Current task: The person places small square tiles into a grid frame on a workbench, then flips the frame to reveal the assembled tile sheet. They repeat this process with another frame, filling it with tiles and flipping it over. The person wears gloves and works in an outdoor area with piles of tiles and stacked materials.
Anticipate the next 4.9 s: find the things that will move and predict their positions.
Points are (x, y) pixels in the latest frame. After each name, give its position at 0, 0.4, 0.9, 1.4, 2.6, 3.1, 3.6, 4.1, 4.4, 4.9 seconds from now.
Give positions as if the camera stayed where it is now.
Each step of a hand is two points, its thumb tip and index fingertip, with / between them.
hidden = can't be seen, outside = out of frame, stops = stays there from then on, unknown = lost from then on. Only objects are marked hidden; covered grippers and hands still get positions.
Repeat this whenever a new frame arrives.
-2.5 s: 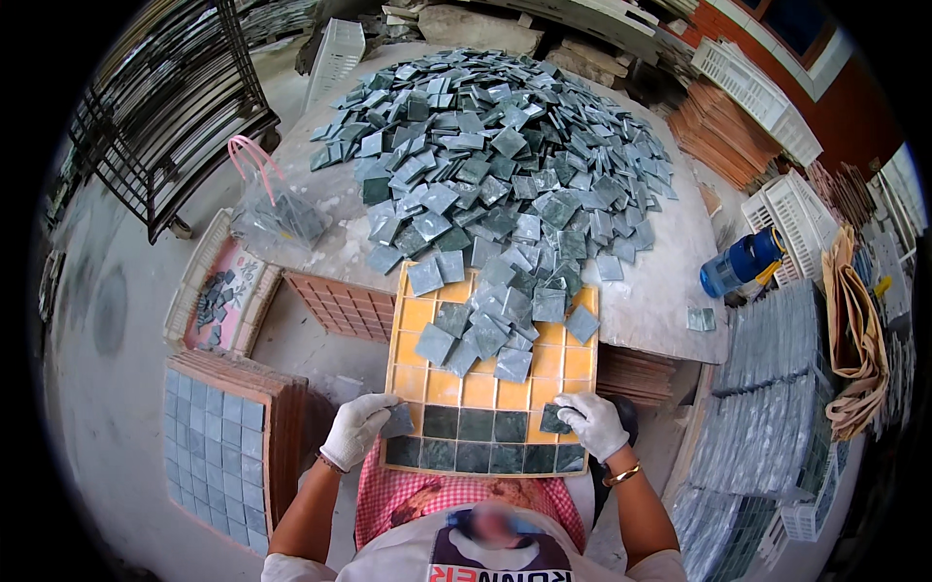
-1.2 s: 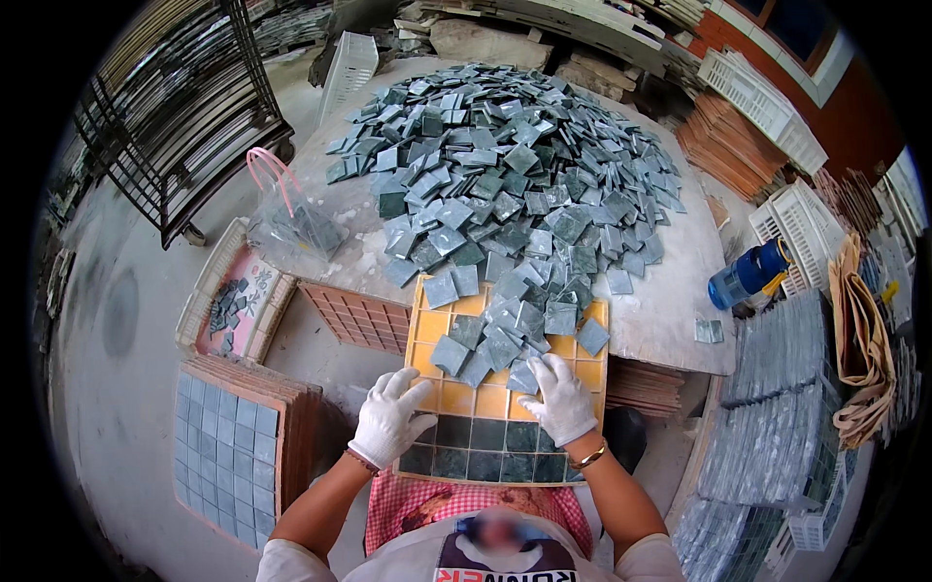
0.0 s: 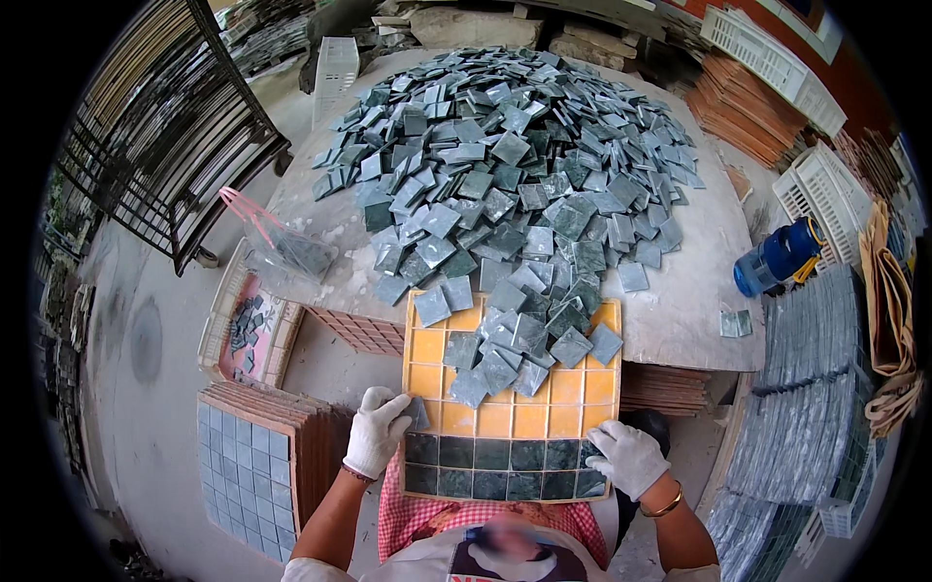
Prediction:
green square tile: hidden hidden (521, 380) (508, 411) hidden hidden hidden hidden hidden hidden
green square tile: (469, 387) (469, 387) (469, 387) (469, 387) (469, 387) (466, 379) (492, 419) stops
green square tile: hidden hidden hidden hidden hidden (524, 375) (535, 421) (523, 421) stops
green square tile: hidden hidden hidden hidden hidden hidden (475, 373) (475, 373) (475, 373) (502, 386)
left hand: (404, 422)/(406, 399) (425, 430)/(425, 401) (424, 429)/(423, 411) (424, 431)/(416, 402) (458, 438)/(455, 414) (471, 397)/(455, 362) (483, 417)/(487, 398) (488, 439)/(492, 400) (490, 439)/(499, 405) (508, 376)/(492, 332)
right hand: (588, 463)/(592, 437) (550, 442)/(551, 414) (512, 399)/(524, 369) (512, 434)/(512, 418) (490, 404)/(495, 374) (534, 395)/(535, 372) (543, 414)/(543, 398) (528, 440)/(526, 418) (529, 436)/(527, 423) (530, 390)/(542, 355)

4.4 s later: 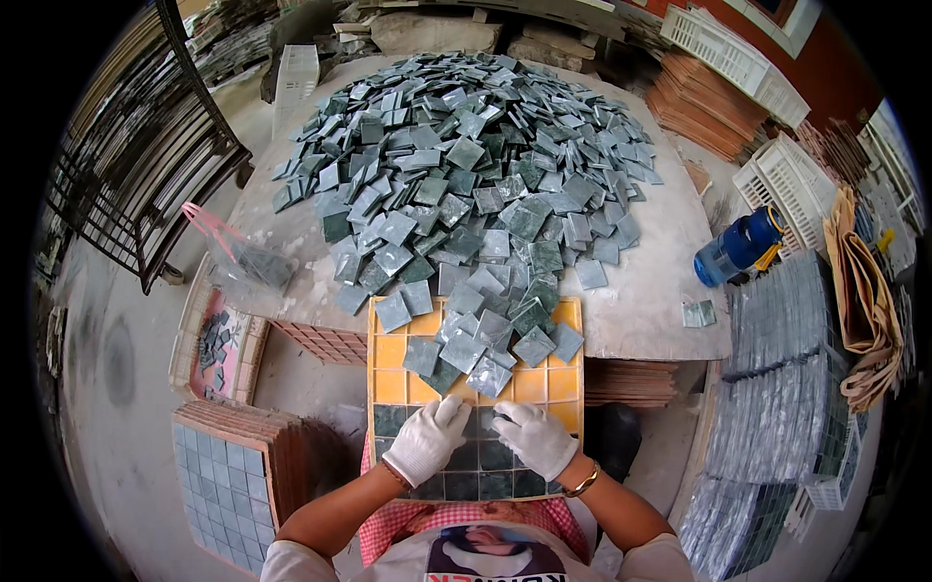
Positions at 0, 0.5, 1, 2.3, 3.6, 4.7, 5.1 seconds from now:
green square tile: (489, 377) (498, 373) (572, 402) hidden hidden hidden hidden
green square tile: (441, 377) (469, 388) (497, 400) hidden hidden hidden hidden
green square tile: (566, 342) (566, 342) (566, 342) (560, 341) (551, 383) hidden hidden
green square tile: hidden hidden hidden hidden hidden (488, 304) (511, 346)
left hand: (461, 440)/(468, 407) (475, 377)/(456, 334) (489, 397)/(493, 380) (534, 371)/(532, 314) (525, 403)/(532, 379) (472, 323)/(474, 286) (452, 360)/(450, 326)
right hand: (501, 436)/(497, 423) (498, 389)/(508, 355) (575, 393)/(568, 385) (551, 366)/(569, 325) (553, 390)/(562, 368) (490, 329)/(503, 285) (511, 366)/(521, 333)

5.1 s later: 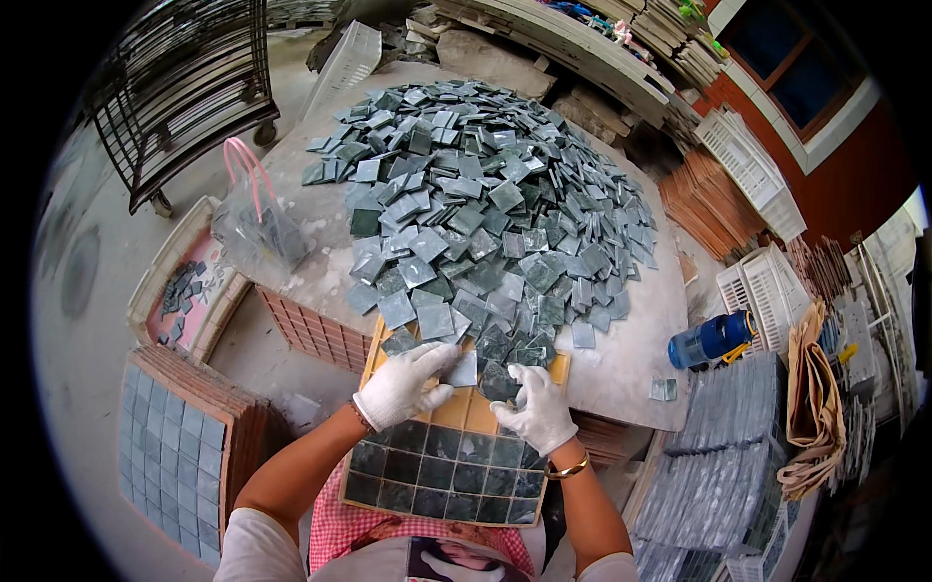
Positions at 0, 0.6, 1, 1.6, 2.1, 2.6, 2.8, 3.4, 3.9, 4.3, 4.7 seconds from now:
green square tile: (462, 370) (446, 396) (453, 412) hidden hidden hidden hidden hidden hidden (451, 411) (451, 411)
green square tile: (499, 383) (487, 407) (476, 417) hidden hidden hidden hidden hidden hidden hidden hidden
green square tile: (399, 343) (399, 343) (399, 343) (392, 369) (387, 389) stops
green square tile: hidden (425, 351) (425, 351) (425, 351) (425, 393) (411, 403) stops
green square tile: hidden hidden hidden hidden (407, 359) (407, 359) (407, 359) (401, 357) (390, 367) stops
left hand: (449, 383)/(454, 352) (441, 400)/(443, 382) (438, 422)/(453, 397) (405, 366)/(387, 331) (376, 402)/(388, 370) (377, 413)/(386, 382) (380, 415)/(389, 382) (377, 408)/(381, 382) (376, 384)/(374, 355) (390, 382)/(392, 343) (385, 381)/(388, 348)
right hand: (496, 401)/(511, 373) (500, 403)/(496, 390) (482, 412)/(483, 395) (428, 372)/(447, 337) (430, 410)/(438, 373) (418, 423)/(425, 390) (418, 421)/(424, 388) (400, 380)/(430, 344) (405, 354)/(404, 342) (440, 360)/(466, 320) (448, 346)/(460, 318)

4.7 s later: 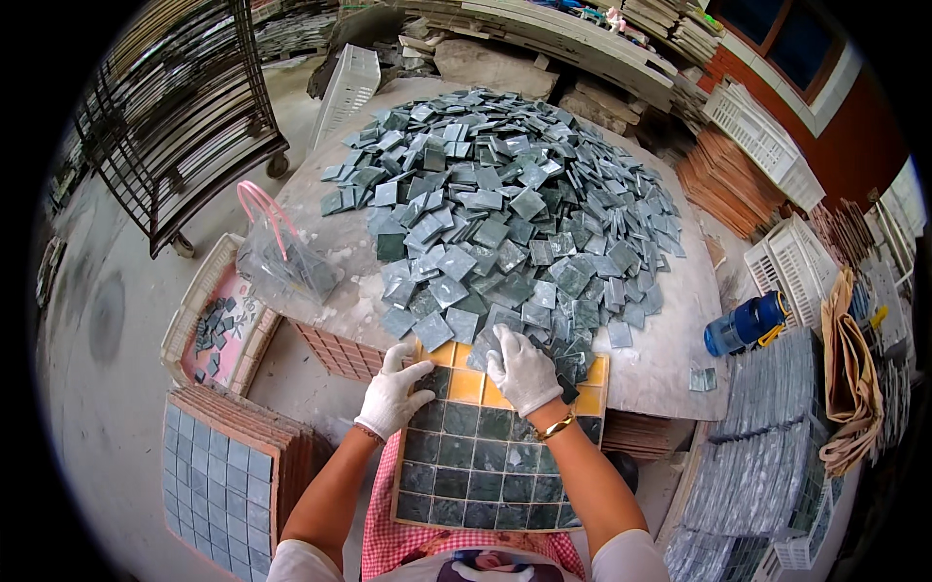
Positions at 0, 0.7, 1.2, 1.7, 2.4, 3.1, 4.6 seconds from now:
green square tile: hidden (527, 391) (514, 389) (497, 393) hidden hidden hidden
green square tile: hidden hidden hidden hidden (557, 364) (557, 395) hidden
left hand: (427, 398)/(427, 366) (459, 406)/(469, 390) (465, 394)/(471, 382) (489, 405)/(496, 384) (518, 409)/(527, 381) (516, 408)/(524, 390) (551, 434)/(566, 408)
right hand: (487, 359)/(496, 329) (514, 403)/(525, 382) (516, 407)/(525, 369) (507, 404)/(513, 383) (544, 391)/(543, 381) (566, 383)/(566, 380) (577, 388)/(581, 365)

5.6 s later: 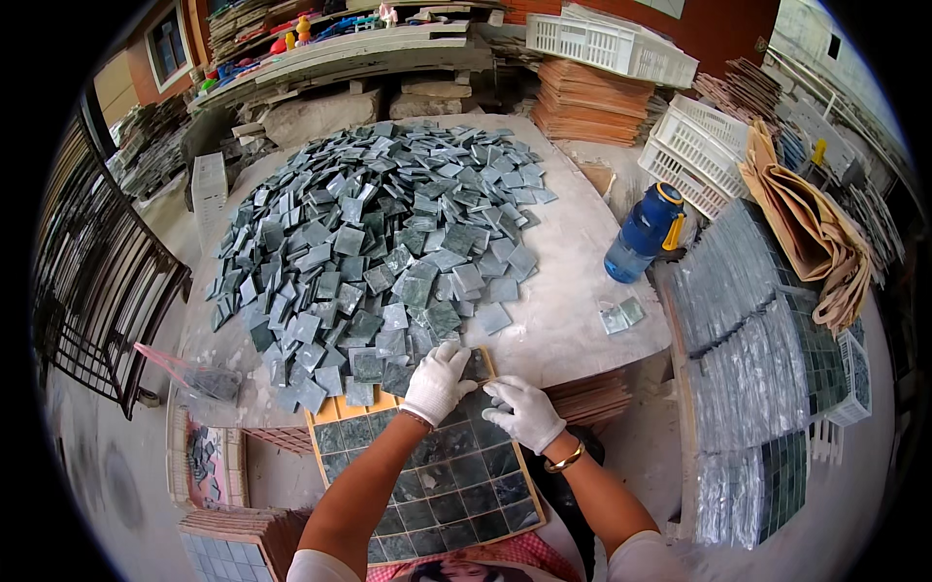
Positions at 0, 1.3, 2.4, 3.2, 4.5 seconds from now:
green square tile: (475, 367) (407, 385) hidden hidden hidden
green square tile: hidden (452, 370) (428, 369) hidden hidden
green square tile: hidden hidden hidden (379, 379) (345, 401)
left hand: (468, 385)/(465, 352) (406, 404)/(399, 371) (383, 388)/(363, 353) (367, 409)/(355, 395) (335, 402)/(328, 391)
right hand: (487, 414)/(487, 388) (461, 384)/(446, 355) (432, 389)/(423, 353) (407, 383)/(401, 356) (379, 406)/(376, 387)

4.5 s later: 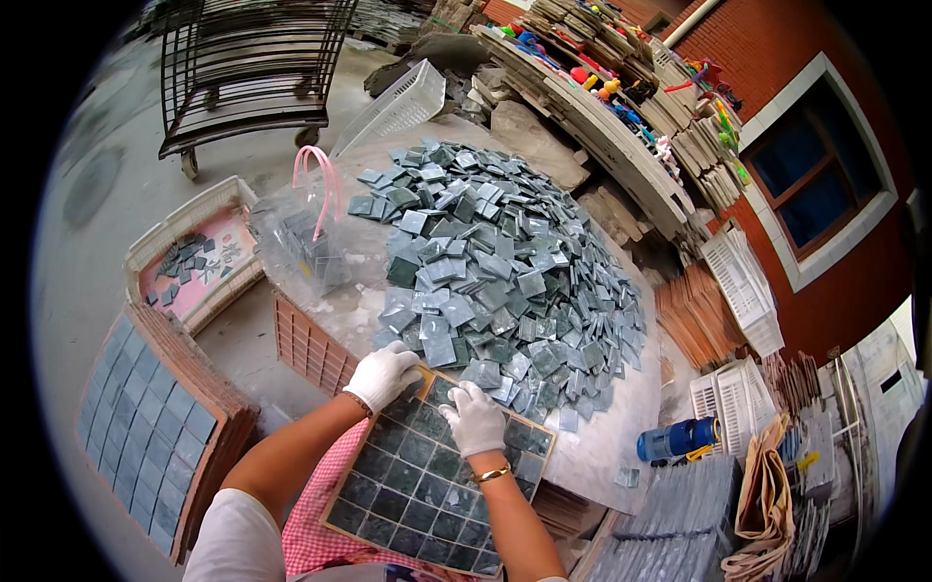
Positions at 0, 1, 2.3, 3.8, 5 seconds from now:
left hand: (417, 378)/(416, 364) (419, 395)/(432, 379) (391, 452)/(399, 417) (527, 467)/(532, 420) (323, 386)/(335, 365)
right hand: (443, 409)/(453, 395) (467, 413)/(472, 388) (451, 423)/(461, 408) (550, 478)/(550, 472) (334, 450)/(350, 411)

